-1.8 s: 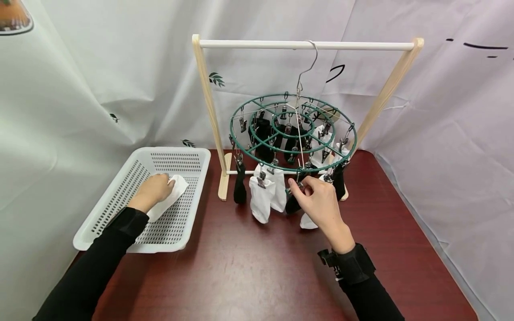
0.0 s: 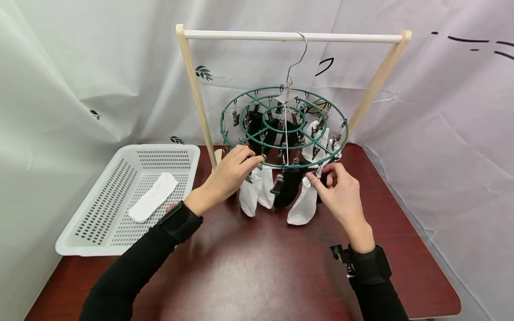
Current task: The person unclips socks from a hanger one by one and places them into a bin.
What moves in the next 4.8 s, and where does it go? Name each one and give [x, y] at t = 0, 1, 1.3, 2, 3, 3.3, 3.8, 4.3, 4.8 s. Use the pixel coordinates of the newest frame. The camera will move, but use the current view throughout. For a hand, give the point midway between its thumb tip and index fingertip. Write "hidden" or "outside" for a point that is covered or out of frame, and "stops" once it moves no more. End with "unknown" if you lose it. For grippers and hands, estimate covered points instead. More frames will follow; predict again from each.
white sock: [304, 203] [294, 206] [294, 203] [285, 205] [270, 214] [248, 211] [177, 173] [161, 194] [167, 189]
left hand: [261, 161] [279, 201] [298, 199] [290, 199] [274, 208] [249, 205] [175, 165] [160, 176] [163, 181]
right hand: [318, 176] [310, 181] [307, 179] [314, 184] [314, 184] [314, 184] [311, 187] stops

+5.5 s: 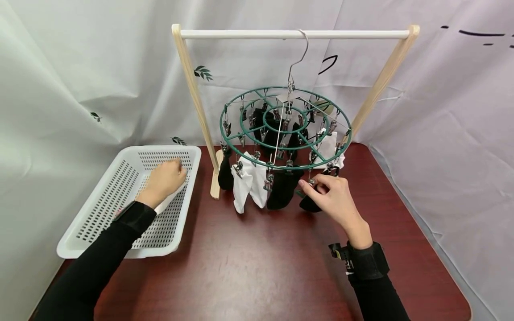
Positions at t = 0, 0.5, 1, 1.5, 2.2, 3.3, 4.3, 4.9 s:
black sock: [283, 188] [283, 188] [283, 188] [283, 188] [275, 197] [266, 198] [258, 201] [225, 188]
left hand: [180, 168] [255, 155] [265, 166] [258, 163] [266, 196] [267, 195] [262, 194] [228, 180]
right hand: [314, 190] [317, 191] [319, 178] [288, 169] [286, 169] [285, 175] [286, 173] [281, 170]

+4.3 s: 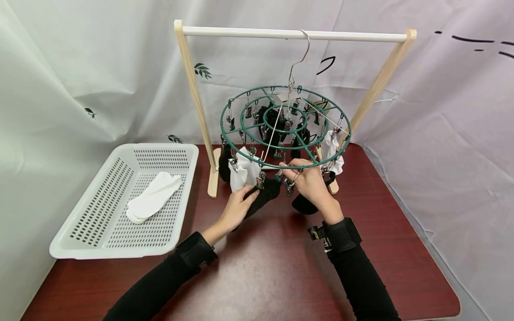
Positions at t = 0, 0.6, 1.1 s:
black sock: [260, 199] [228, 185] hidden
left hand: [261, 193] [227, 179] unknown

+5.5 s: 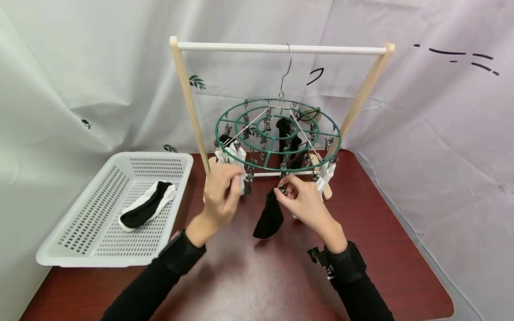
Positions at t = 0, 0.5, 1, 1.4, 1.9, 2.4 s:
black sock: [269, 217] [266, 214] [261, 215] [265, 213] [264, 212] [261, 210]
left hand: [242, 175] [267, 204] [265, 209] [262, 211] stops

